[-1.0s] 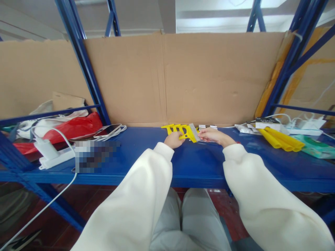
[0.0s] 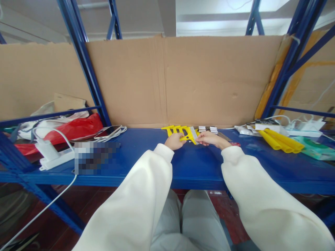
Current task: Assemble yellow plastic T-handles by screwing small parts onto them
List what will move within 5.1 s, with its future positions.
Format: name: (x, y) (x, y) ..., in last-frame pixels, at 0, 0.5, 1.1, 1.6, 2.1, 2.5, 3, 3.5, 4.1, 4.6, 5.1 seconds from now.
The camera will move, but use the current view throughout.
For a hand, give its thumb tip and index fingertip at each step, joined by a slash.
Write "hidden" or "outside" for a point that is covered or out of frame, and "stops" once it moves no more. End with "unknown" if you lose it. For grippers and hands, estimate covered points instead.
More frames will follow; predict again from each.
small yellow clamp plate: hidden hidden hidden hidden hidden (202, 133) (203, 130) (200, 132) (196, 133) (192, 137) (191, 136)
left hand: (185, 141)/(185, 138) (185, 140)/(189, 133) (188, 142)/(194, 137) (186, 140)/(190, 136) (188, 142)/(192, 137) (188, 142)/(192, 138) (188, 142)/(192, 137) (187, 141)/(191, 137) (187, 142)/(191, 137) (187, 142)/(188, 131) (186, 141)/(187, 129)
right hand: (194, 141)/(199, 142) (190, 140)/(198, 140) (191, 142)/(199, 142) (203, 136)/(202, 138) (200, 137)/(201, 136) (205, 131)/(204, 131) (204, 127)/(202, 127) unknown

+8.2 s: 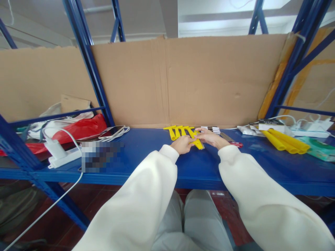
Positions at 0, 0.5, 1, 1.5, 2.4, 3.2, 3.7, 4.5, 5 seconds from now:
left hand: (193, 144)/(197, 141) (193, 145)/(197, 141) (191, 143)/(194, 139) (191, 144)/(194, 141) (192, 145)/(195, 142) (193, 146)/(197, 144) (193, 146)/(197, 143) (190, 140)/(193, 138) (189, 142)/(191, 136)
right hand: (191, 137)/(194, 132) (191, 137)/(193, 134) (214, 134)/(211, 135) unknown

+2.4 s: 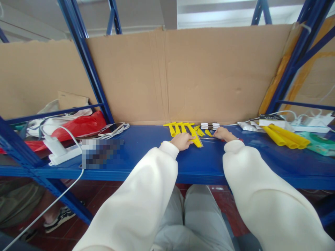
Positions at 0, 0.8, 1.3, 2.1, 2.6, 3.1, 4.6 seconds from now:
left hand: (192, 142)/(195, 138) (193, 142)/(197, 140) (193, 142)/(197, 139) (190, 136)/(192, 134) (189, 138)/(191, 132) (188, 141)/(190, 134) (188, 140)/(190, 132)
right hand: (212, 136)/(213, 136) (196, 135)/(196, 135) (196, 134)/(195, 134) (192, 135)/(194, 135) (190, 139)/(194, 137) (190, 140)/(194, 139) (220, 133)/(216, 130)

